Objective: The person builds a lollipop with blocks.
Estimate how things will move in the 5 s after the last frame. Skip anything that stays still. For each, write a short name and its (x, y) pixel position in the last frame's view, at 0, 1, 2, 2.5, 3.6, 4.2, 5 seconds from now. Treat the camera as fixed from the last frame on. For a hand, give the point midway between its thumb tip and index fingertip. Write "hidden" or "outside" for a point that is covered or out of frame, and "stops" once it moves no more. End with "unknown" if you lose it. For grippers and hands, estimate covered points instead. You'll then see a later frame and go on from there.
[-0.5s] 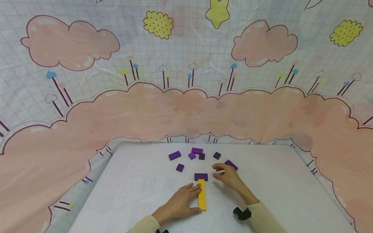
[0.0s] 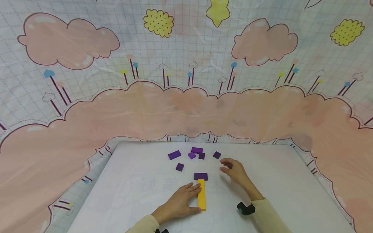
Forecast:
small dark purple square block: (217, 155) (217, 155) (217, 154) (220, 154) (211, 158) (204, 163) (199, 167)
right hand: (217, 165) (216, 153) (216, 154) (217, 154) (208, 158) (202, 162) (198, 165)

